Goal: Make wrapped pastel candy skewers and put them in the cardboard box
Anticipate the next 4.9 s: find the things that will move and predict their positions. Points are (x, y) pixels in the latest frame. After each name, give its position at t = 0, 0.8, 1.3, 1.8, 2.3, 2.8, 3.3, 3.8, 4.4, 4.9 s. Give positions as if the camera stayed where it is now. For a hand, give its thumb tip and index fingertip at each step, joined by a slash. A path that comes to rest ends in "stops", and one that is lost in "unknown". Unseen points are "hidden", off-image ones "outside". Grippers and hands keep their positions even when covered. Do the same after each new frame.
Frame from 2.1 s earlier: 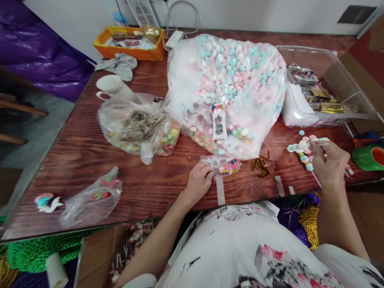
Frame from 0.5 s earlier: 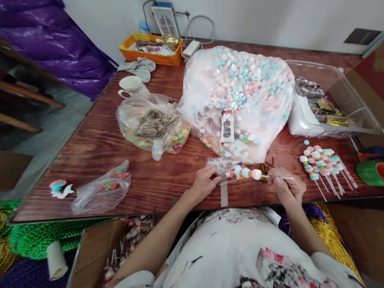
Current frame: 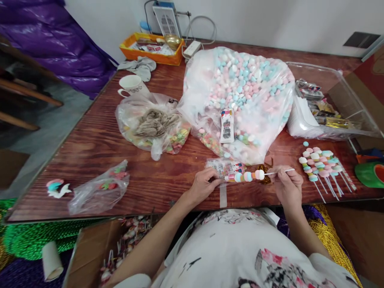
pastel candy skewer with white end candy: (253, 176) (250, 176) (244, 180) (238, 182) (235, 180) (235, 179) (232, 185) (239, 186) (229, 192) (230, 194)
clear printed candy wrapper: (229, 177) (228, 176) (227, 180) (226, 183) (225, 184) (225, 183) (224, 188) (228, 196) (228, 194) (227, 197)
left hand: (223, 179)/(218, 183) (224, 181)/(221, 184) (225, 182)/(222, 181) (236, 189)/(230, 186) (236, 190)/(230, 184) (230, 188)/(227, 184) (239, 197)/(233, 190) (243, 216)/(231, 205) (238, 201)/(234, 196) (237, 189)/(235, 193)
right hand: (280, 172)/(277, 174) (277, 179)/(273, 179) (270, 178)/(267, 180) (263, 182)/(259, 183) (258, 174)/(255, 176) (257, 172)/(255, 174) (249, 175)/(248, 183) (257, 172)/(255, 176) (234, 182)/(237, 191) (244, 171)/(243, 170)

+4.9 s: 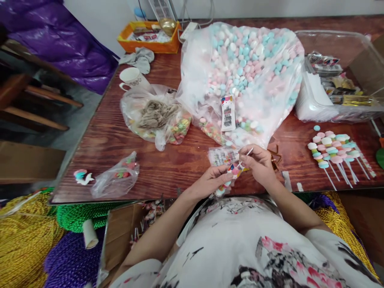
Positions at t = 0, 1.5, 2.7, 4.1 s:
pastel candy skewer with white end candy: (228, 181) (227, 179) (224, 191) (244, 177)
clear printed candy wrapper: (226, 184) (225, 182) (221, 192) (242, 178)
gold twist tie: hidden hidden (238, 185) (263, 164)
left hand: (235, 176)/(235, 180) (237, 168)/(231, 175) (240, 189)/(235, 195) (249, 173)/(250, 179)
right hand: (242, 157)/(242, 157) (240, 164)/(233, 161) (241, 183)/(242, 186) (270, 169)/(264, 168)

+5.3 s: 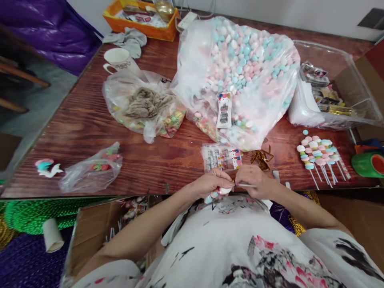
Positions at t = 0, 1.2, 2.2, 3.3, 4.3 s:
pastel candy skewer with white end candy: (221, 192) (221, 198) (238, 155) (86, 258) hidden
clear printed candy wrapper: (217, 194) (217, 198) (238, 158) (83, 263) hidden
gold twist tie: (235, 183) (236, 200) hidden hidden hidden
left hand: (235, 187)/(231, 192) (235, 206)/(235, 205) (236, 161)/(232, 136) (103, 247)/(91, 259) (219, 169)/(219, 162)
right hand: (239, 186)/(239, 190) (239, 200)/(237, 199) (240, 151)/(236, 155) (216, 180)/(215, 179) (318, 169)/(315, 167)

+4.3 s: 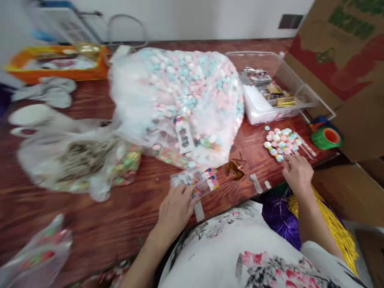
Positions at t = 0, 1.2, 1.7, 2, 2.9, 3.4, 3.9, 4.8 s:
pastel candy skewer with blue end candy: (275, 153) (279, 145) (279, 158) (279, 162) (277, 164) (221, 184) (219, 184) (230, 184)
clear printed candy wrapper: (199, 182) (199, 177) (201, 177) (205, 179) (204, 182) (201, 187) (203, 184) (208, 191)
left hand: (198, 198)/(196, 190) (194, 185)/(199, 179) (197, 191)/(201, 187) (194, 187)/(197, 190) (197, 192)/(200, 191) (197, 190)/(194, 195) (205, 193)/(201, 197) (207, 195)/(205, 198)
right hand: (288, 162)/(286, 160) (294, 144)/(293, 145) (285, 151)/(284, 155) (284, 159)/(284, 156) (289, 162)/(294, 158) (243, 177)/(247, 177) (241, 184)/(245, 184) (256, 173)/(260, 174)

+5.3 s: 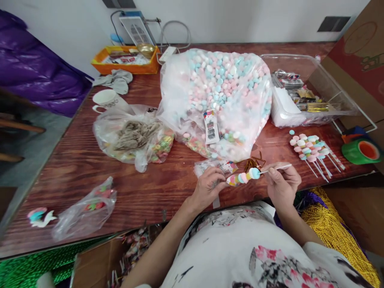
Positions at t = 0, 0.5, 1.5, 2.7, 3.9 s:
pastel candy skewer with blue end candy: (246, 177) (237, 177) (224, 175) (216, 180) (218, 187)
clear printed candy wrapper: (228, 181) (228, 183) (220, 180) (209, 186) (216, 189)
left hand: (228, 183)/(227, 180) (243, 190)/(235, 187) (227, 188)/(224, 167) (212, 189)/(206, 193) (232, 196)/(227, 185)
right hand: (269, 170)/(272, 171) (253, 163)/(256, 164) (234, 160)/(241, 163) (233, 170)/(237, 170) (216, 177)/(220, 180)

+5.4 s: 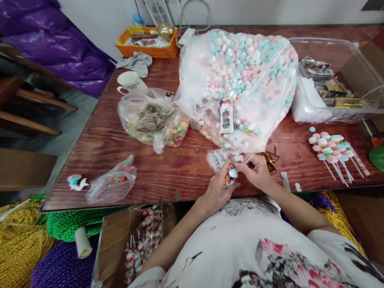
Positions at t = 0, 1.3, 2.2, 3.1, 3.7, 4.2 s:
pastel candy skewer with blue end candy: (232, 174) (227, 188) (228, 187) (227, 168) (215, 170) (214, 168)
clear printed candy wrapper: (230, 177) (225, 189) (224, 188) (220, 166) (210, 168) (210, 165)
left hand: (237, 184)/(231, 160) (240, 198)/(235, 192) (234, 196)/(227, 197) (227, 188)/(224, 193) (223, 183)/(224, 183) (220, 181)/(219, 185)
right hand: (236, 165)/(244, 171) (234, 183)/(239, 187) (243, 182)/(246, 185) (243, 179)/(240, 179) (237, 184)/(231, 184) (233, 185)/(228, 184)

